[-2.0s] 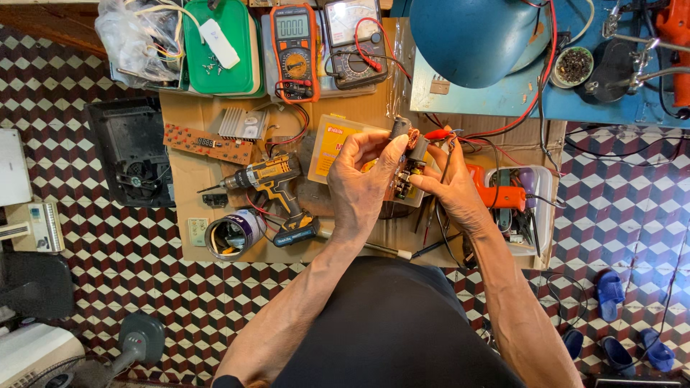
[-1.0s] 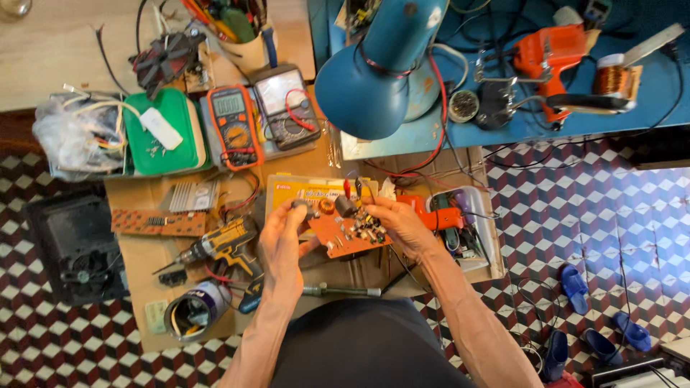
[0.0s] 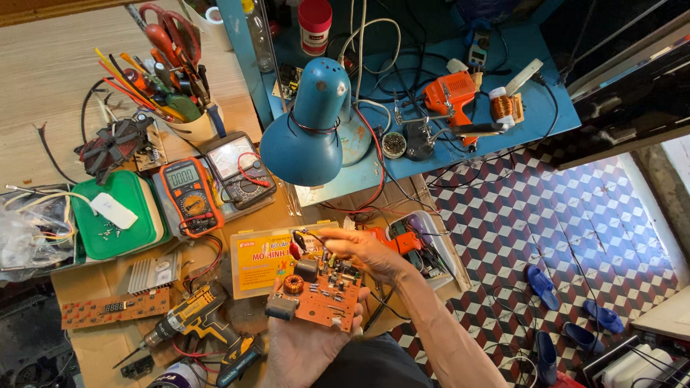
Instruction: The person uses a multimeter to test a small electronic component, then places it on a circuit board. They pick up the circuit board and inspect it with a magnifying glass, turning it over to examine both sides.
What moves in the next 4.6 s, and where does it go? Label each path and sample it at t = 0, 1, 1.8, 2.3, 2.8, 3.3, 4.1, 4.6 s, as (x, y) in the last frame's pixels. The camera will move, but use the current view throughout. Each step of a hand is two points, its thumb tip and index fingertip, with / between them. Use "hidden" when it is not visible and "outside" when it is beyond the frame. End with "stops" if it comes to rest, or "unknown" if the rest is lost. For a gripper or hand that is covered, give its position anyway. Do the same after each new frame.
orange circuit board with copper coil: (320, 293) (298, 279) (308, 287) (310, 298) (303, 282) (303, 278) (310, 269) (309, 271)
magnifying glass on helping-hands stand: (440, 131) (465, 196) (396, 252) (386, 253) (361, 264) (328, 277) (336, 275) (340, 276)
left hand: (277, 281)/(344, 275) (257, 278)/(307, 258) (268, 282)/(323, 263) (269, 285)/(320, 267) (259, 276)/(313, 259) (269, 267)/(313, 254) (277, 265)/(324, 252) (277, 267)/(321, 253)
right hand: (333, 242)/(322, 235) (498, 155)/(477, 162) (403, 261)/(397, 260) (395, 273)/(391, 261) (375, 287)/(371, 272) (356, 298)/(346, 281) (363, 298)/(355, 284) (367, 299)/(357, 284)

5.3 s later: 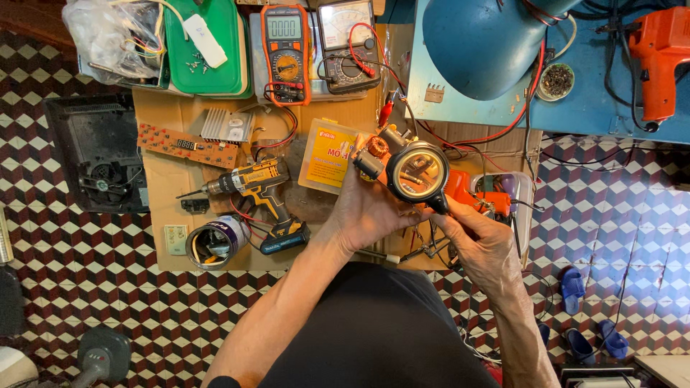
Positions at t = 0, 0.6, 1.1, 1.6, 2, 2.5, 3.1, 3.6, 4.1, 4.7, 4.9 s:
orange circuit board with copper coil: (390, 168) (394, 145) (396, 145) (396, 150) stops
magnifying glass on helping-hands stand: (427, 188) (435, 165) stops
left hand: (357, 144)/(414, 152) (358, 120)/(421, 131) (364, 119)/(425, 133) (365, 121)/(425, 130) (363, 124)/(425, 132) stops
right hand: (440, 221)/(437, 199) (449, 202)/(445, 178) stops

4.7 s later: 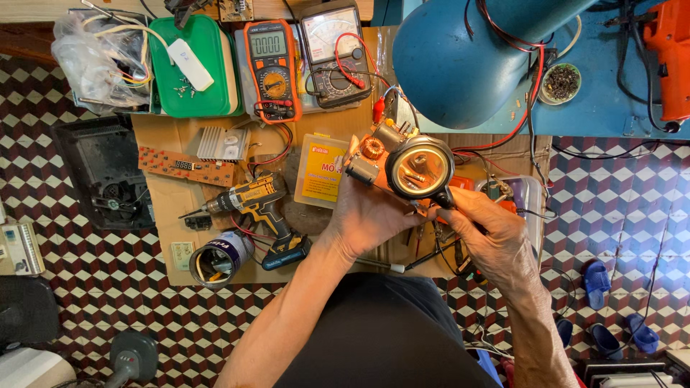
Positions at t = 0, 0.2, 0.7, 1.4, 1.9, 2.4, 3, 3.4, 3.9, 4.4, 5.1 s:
orange circuit board with copper coil: (386, 164) (386, 164) (386, 164) (383, 167) (384, 172) (362, 184) (360, 200) (365, 202) (369, 198) (384, 177) (385, 171)
magnifying glass on helping-hands stand: (429, 182) (430, 183) (430, 181) (427, 187) (427, 196) outside (671, 67) (632, 85) stops
left hand: (351, 143)/(418, 144) (351, 143)/(418, 145) (351, 143)/(419, 147) (350, 143)/(419, 144) (352, 146)/(412, 147) (322, 160)/(389, 173) (323, 184)/(385, 187) (325, 184)/(380, 187) (326, 183)/(379, 194) (344, 178)/(367, 167) (384, 184)/(371, 164)
right hand: (447, 217)/(441, 192) (448, 215)/(441, 192) (447, 214)/(441, 191) (445, 217)/(440, 193) (444, 226)/(440, 203) (688, 186)/(665, 195) outside (610, 156)/(603, 151) (431, 187)/(424, 176) (431, 191)/(438, 167) (435, 196)/(444, 178)

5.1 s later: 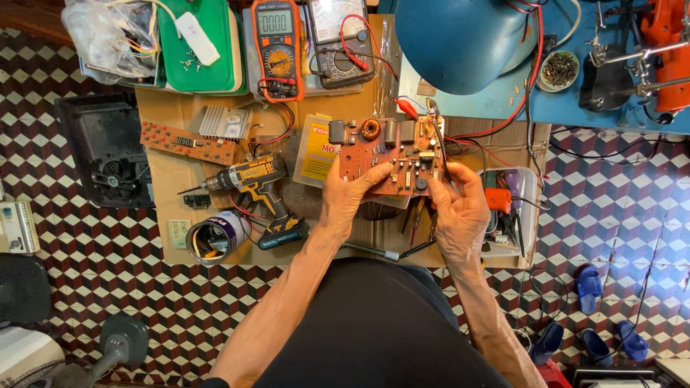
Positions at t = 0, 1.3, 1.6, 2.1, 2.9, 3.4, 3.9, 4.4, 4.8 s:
orange circuit board with copper coil: (386, 156) (394, 152) (394, 152) (390, 155) (381, 161) (383, 167) (385, 172) stops
left hand: (384, 168)/(372, 150) (392, 165)/(367, 146) (390, 166)/(366, 145) (358, 155)/(359, 137) (342, 160)/(352, 143) (347, 161)/(359, 151) (351, 168)/(360, 159) (345, 171)/(355, 159) (343, 174)/(352, 159)
right hand: (434, 183)/(444, 166) (439, 190)/(454, 174) (440, 189)/(454, 174) (438, 188)/(451, 174) (449, 179)/(450, 177) (448, 178)/(448, 177) (441, 185)/(443, 178) (434, 191)/(436, 176) (431, 192)/(434, 177)

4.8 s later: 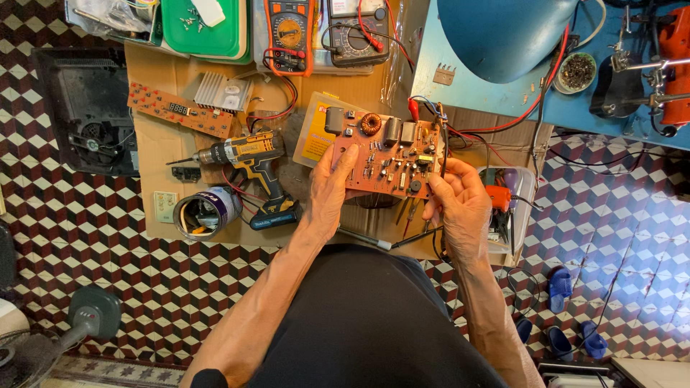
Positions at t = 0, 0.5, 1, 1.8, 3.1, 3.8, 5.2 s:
orange circuit board with copper coil: (387, 154) (387, 154) (391, 152) (392, 152) (398, 151) (398, 151) (407, 148)
left hand: (350, 152)/(357, 138) (351, 149)/(353, 138) (369, 159)/(366, 154) (371, 161)/(367, 153) (387, 176)/(375, 150) (383, 170)/(376, 156) (388, 172)/(378, 146)
right hand: (437, 178)/(440, 163) (423, 182)/(440, 157) (414, 182)/(432, 156) (419, 183)/(435, 157) (434, 185)/(447, 161) (436, 183)/(446, 161) (438, 185)/(453, 169)

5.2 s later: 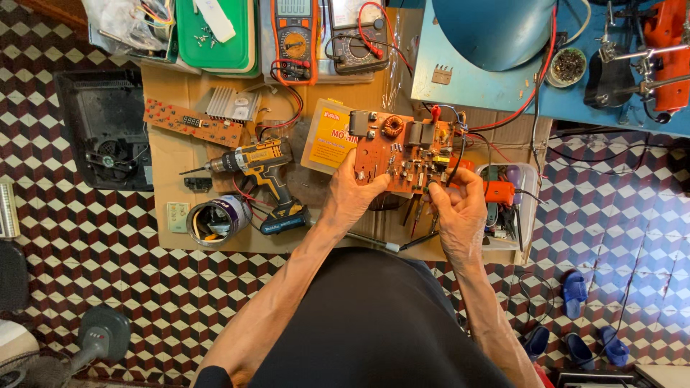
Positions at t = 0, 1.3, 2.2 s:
orange circuit board with copper coil: (403, 153) (447, 122) (440, 120)
left hand: (387, 176)/(376, 153) (423, 131)/(396, 112) (407, 140)/(409, 123)
right hand: (435, 187)/(448, 171) (454, 173)/(473, 168) (449, 171)/(466, 164)

